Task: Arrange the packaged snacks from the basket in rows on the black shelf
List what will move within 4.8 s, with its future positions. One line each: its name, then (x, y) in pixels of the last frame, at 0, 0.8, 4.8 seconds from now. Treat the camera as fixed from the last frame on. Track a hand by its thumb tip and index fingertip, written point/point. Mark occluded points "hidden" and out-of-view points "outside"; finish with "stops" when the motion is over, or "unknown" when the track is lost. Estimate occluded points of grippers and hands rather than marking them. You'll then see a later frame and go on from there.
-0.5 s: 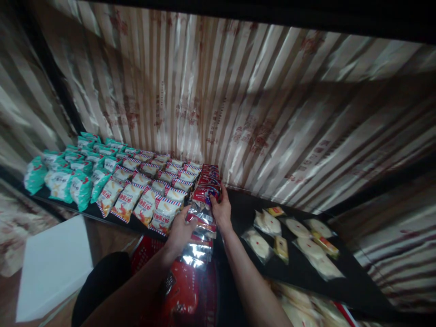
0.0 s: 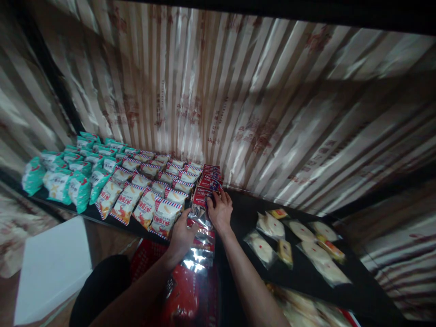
left hand: (196, 224)/(192, 210) (197, 235)/(200, 223) unknown
right hand: (210, 198)/(213, 192) (198, 201)/(201, 191) unknown

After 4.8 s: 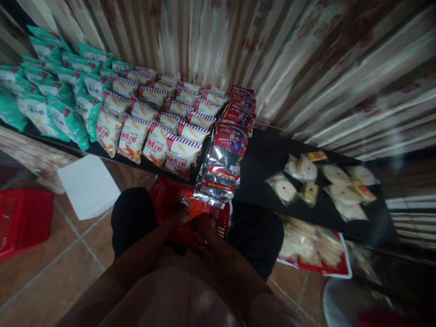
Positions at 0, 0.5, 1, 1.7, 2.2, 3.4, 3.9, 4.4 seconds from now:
red and silver snack packet: hidden hidden (196, 223) (196, 241) (214, 269) (219, 298) (244, 270) (248, 258)

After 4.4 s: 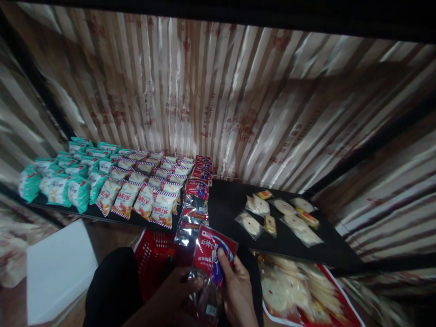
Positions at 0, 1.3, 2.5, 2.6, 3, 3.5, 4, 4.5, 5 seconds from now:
red and silver snack packet: (211, 272) (196, 217) (206, 236) (202, 234) (200, 216) (206, 212) (208, 218) (204, 217) (203, 210)
right hand: (219, 250)/(217, 248) (208, 208)/(208, 202) (217, 226)/(219, 218) (213, 222)/(215, 214) (210, 204)/(212, 199) (216, 201)/(219, 196) (218, 209)/(220, 205) (214, 207)/(216, 204) (212, 199)/(215, 196)

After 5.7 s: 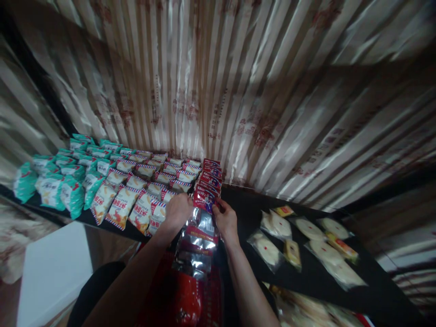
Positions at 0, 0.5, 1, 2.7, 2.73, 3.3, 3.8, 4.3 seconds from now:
red and silver snack packet: (203, 216) (201, 214) (200, 214) (204, 205) (204, 206) (204, 207) (205, 210) (205, 214)
left hand: (188, 199)/(189, 204) (199, 177)/(194, 180) unknown

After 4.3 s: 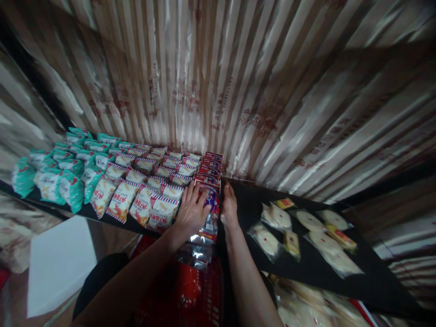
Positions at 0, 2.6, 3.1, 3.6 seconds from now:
orange snack packet: hidden hidden (167, 278) outside

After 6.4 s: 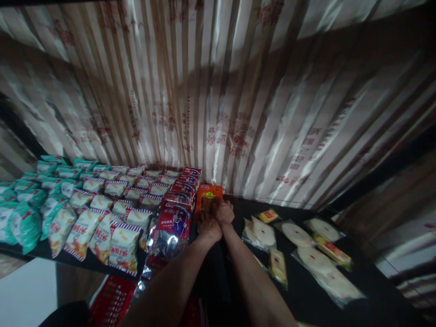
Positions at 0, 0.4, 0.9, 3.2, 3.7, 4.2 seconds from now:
left hand: (217, 224)/(214, 213) (214, 221)/(210, 213) (222, 255)/(223, 247) unknown
right hand: (215, 204)/(217, 200) (216, 205)/(218, 199) (225, 225)/(223, 218) unknown

